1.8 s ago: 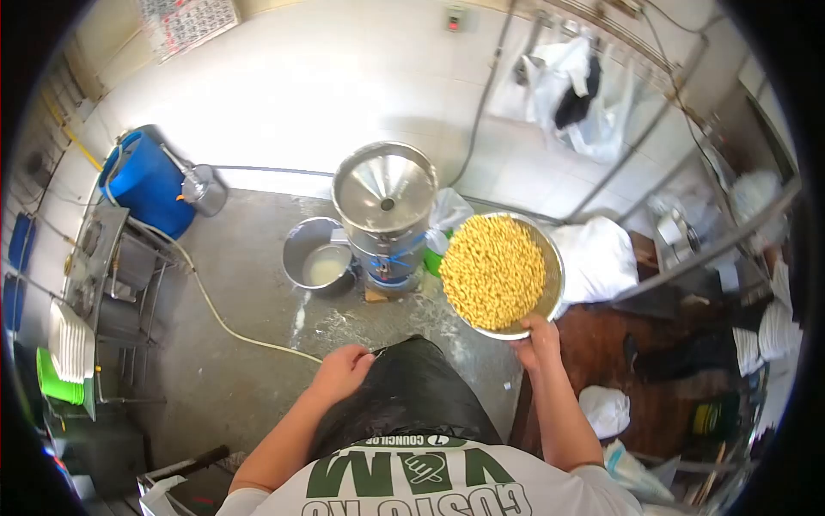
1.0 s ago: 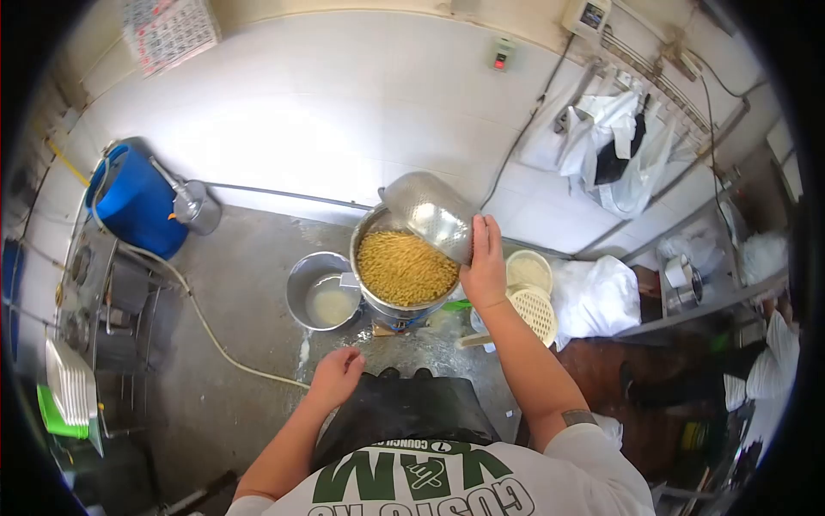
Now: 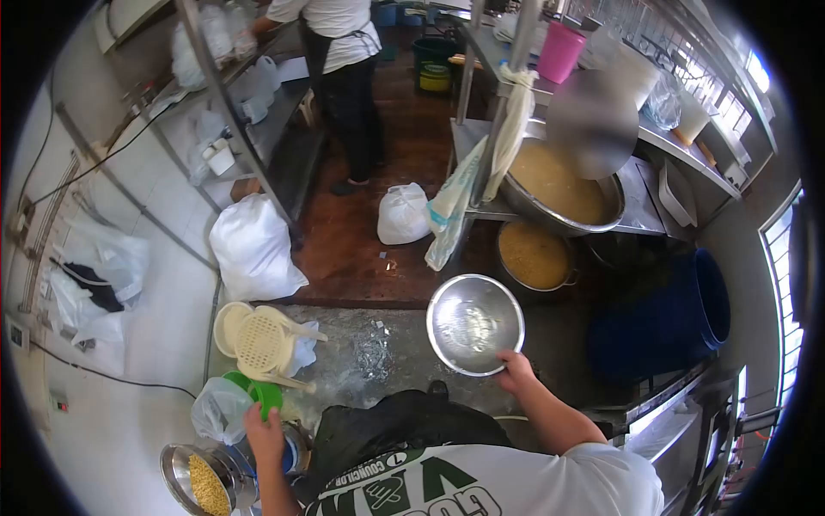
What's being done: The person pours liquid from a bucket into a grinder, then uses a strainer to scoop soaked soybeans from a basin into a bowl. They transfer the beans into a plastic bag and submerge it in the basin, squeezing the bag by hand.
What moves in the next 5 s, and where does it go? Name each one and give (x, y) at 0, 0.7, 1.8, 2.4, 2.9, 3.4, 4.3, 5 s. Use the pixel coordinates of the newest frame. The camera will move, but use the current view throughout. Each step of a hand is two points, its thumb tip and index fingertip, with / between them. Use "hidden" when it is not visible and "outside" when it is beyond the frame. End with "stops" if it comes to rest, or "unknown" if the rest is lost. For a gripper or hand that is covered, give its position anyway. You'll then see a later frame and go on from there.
stainless steel bowl: (474, 324) (633, 277) (625, 192) (583, 243) hidden hidden hidden hidden
white plastic carrier bag with handles: (405, 214) (405, 214) (405, 214) (405, 214) (405, 214) (406, 212) (408, 246) (403, 248)
left hand: (273, 411)/(259, 403) (441, 246)/(433, 243) (470, 217)/(460, 221) (408, 202)/(401, 206) (406, 210)/(397, 202) (401, 212)/(397, 217) (398, 265)/(401, 272) (393, 265)/(399, 270)
right hand: (498, 351)/(494, 342) (629, 275)/(624, 277) (589, 165)/(589, 158) (534, 191)/(536, 192) (598, 256)/(600, 261) (596, 241)/(598, 243) (426, 252)/(425, 249) (409, 244)/(413, 241)

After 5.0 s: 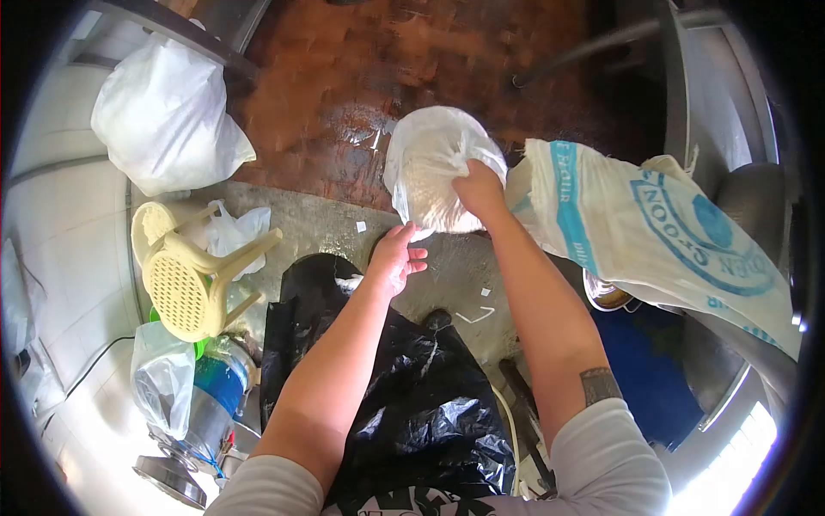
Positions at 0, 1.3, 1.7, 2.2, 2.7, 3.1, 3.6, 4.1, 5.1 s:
white plastic carrier bag with handles: (438, 168) (475, 215) (475, 215) (475, 215) hidden hidden hidden hidden hidden
knotted white plastic soybean bag: (438, 181) hidden (742, 432) (745, 417) (746, 422) (742, 408) (739, 391) (745, 395) hidden
left hand: (408, 219)/(417, 226) outside/(704, 490) (745, 437)/(756, 420) (752, 401)/(754, 398) (754, 405)/(755, 404) (771, 338)/(773, 336) (770, 300)/(768, 292) (782, 270)/(780, 258) unknown

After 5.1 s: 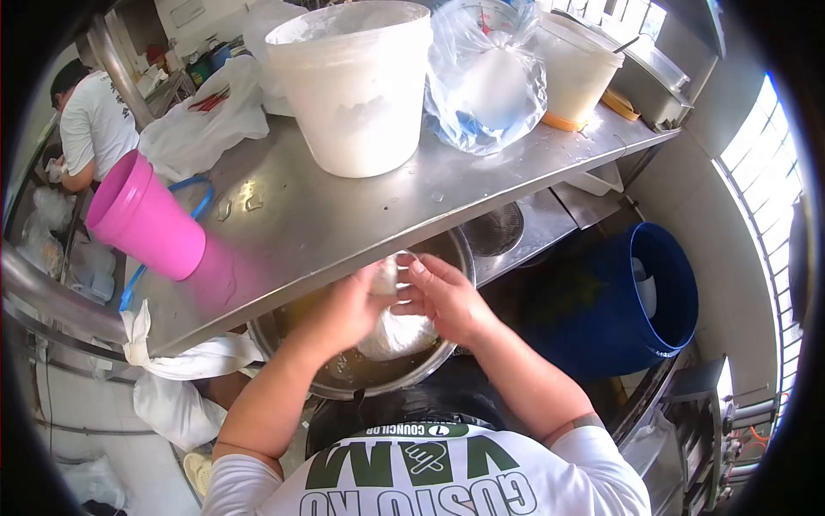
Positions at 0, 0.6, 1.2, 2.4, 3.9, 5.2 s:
knotted white plastic soybean bag: (394, 316) (361, 308) (344, 284) (370, 293) (387, 290) (362, 295)
left hand: (391, 296)/(383, 259) (301, 267)/(299, 258) (231, 246)/(237, 237) (348, 286)/(343, 274) (364, 288)/(348, 256) (314, 253)/(306, 244)
right hand: (418, 260)/(401, 260) (413, 299)/(407, 284) (404, 231)/(399, 224) (381, 243)/(377, 226) (395, 233)/(392, 225) (375, 299)/(382, 239)

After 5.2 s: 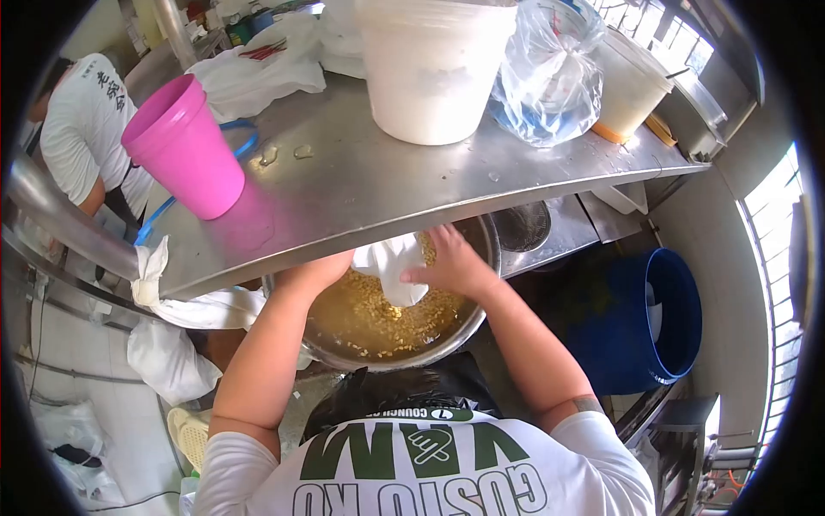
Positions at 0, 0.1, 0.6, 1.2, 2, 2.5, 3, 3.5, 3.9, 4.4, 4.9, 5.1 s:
knotted white plastic soybean bag: (393, 266) (392, 265) (380, 254) (389, 253) (390, 266) (397, 271) (406, 273) (418, 268) (438, 269) (437, 266) (411, 298) (365, 347)
left hand: (353, 215)/(345, 205) (352, 216)/(344, 208) (310, 229)/(306, 218) (318, 225)/(313, 213) (340, 233)/(334, 218) (336, 237)/(330, 223) (327, 231)/(321, 221) (359, 250)/(354, 229) (368, 245)/(369, 236) (376, 289)/(377, 262) (330, 410)/(319, 352) (299, 442)/(302, 399)
right hand: (403, 272)/(420, 214) (400, 288)/(418, 241) (411, 225)/(406, 206) (426, 234)/(426, 213) (404, 233)/(406, 207) (396, 235)/(400, 218) (416, 242)/(417, 219) (390, 260)/(388, 235) (401, 261)/(409, 236) (398, 296)/(401, 270) (358, 385)/(360, 364) (312, 439)/(296, 424)

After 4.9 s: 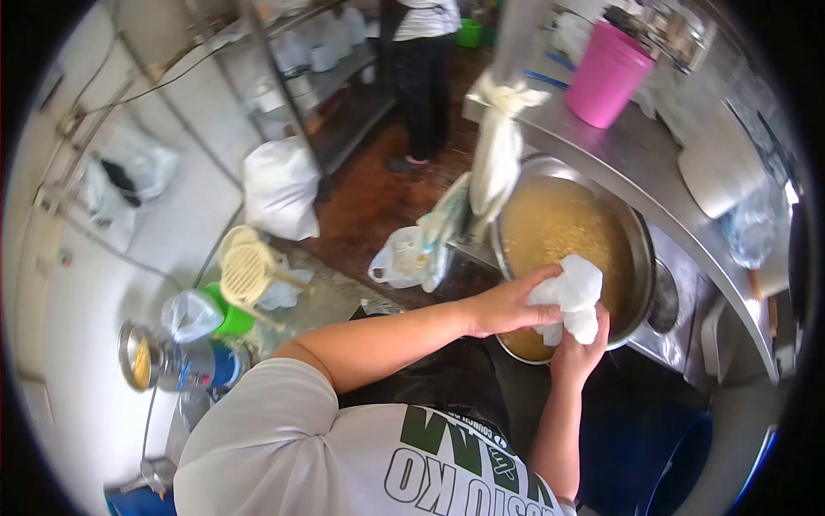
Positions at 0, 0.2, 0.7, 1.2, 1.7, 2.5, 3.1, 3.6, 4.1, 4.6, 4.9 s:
white plastic carrier bag with handles: (400, 258) (400, 258) (400, 258) (400, 258) (407, 254) (408, 245) (413, 352) (489, 398) (624, 453) (660, 319) (655, 323)
knotted white plastic soybean bag: (569, 297) (500, 306) (423, 307) (210, 233) (226, 241) (226, 241) (226, 241) (226, 241) hidden hidden hidden
left hand: (558, 308)/(559, 265) (497, 318)/(506, 290) (358, 272)/(362, 255) (233, 220)/(222, 204) (359, 265)/(352, 274) (347, 276)/(349, 281) (396, 301)/(392, 300) (484, 366)/(483, 349) (633, 364)/(619, 396) (655, 274)/(649, 279) (629, 265)/(623, 272)
right hand: (564, 311)/(578, 297) (480, 329)/(489, 305) (386, 281)/(394, 260) (376, 263)/(383, 259) (409, 265)/(416, 254) (396, 250)/(400, 258) (420, 352)/(420, 357) (507, 430)/(496, 438) (729, 458)/(705, 479) (731, 282)/(721, 293) (638, 302)/(642, 303)

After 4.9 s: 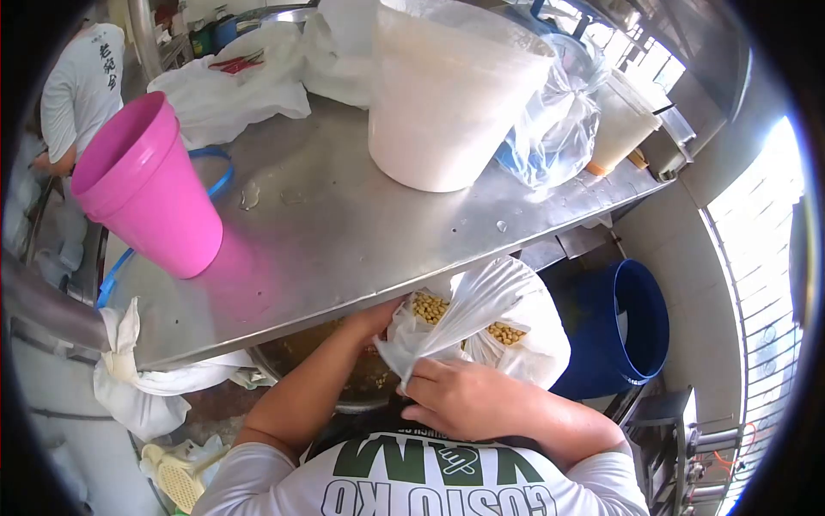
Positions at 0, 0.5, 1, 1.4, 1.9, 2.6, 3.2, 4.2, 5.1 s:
white plastic carrier bag with handles: (483, 329) (490, 333) (493, 331) (484, 330) (475, 332) (468, 339) (481, 343) (470, 338) (449, 330)
left hand: (412, 282)/(414, 283) (408, 282)/(417, 282) (407, 283)/(416, 274) (407, 290)/(418, 278) (400, 221)/(410, 218) (422, 247)/(418, 238) (451, 322)/(445, 301) (399, 393)/(380, 383) (382, 345)/(375, 330)
right hand: (420, 404)/(430, 391) (555, 282)/(569, 261) (601, 271)/(609, 255) (539, 292)/(526, 253) (517, 298)/(514, 252) (476, 268)/(474, 241) (468, 285)/(467, 248) (466, 259)/(463, 235) (498, 328)/(485, 305)

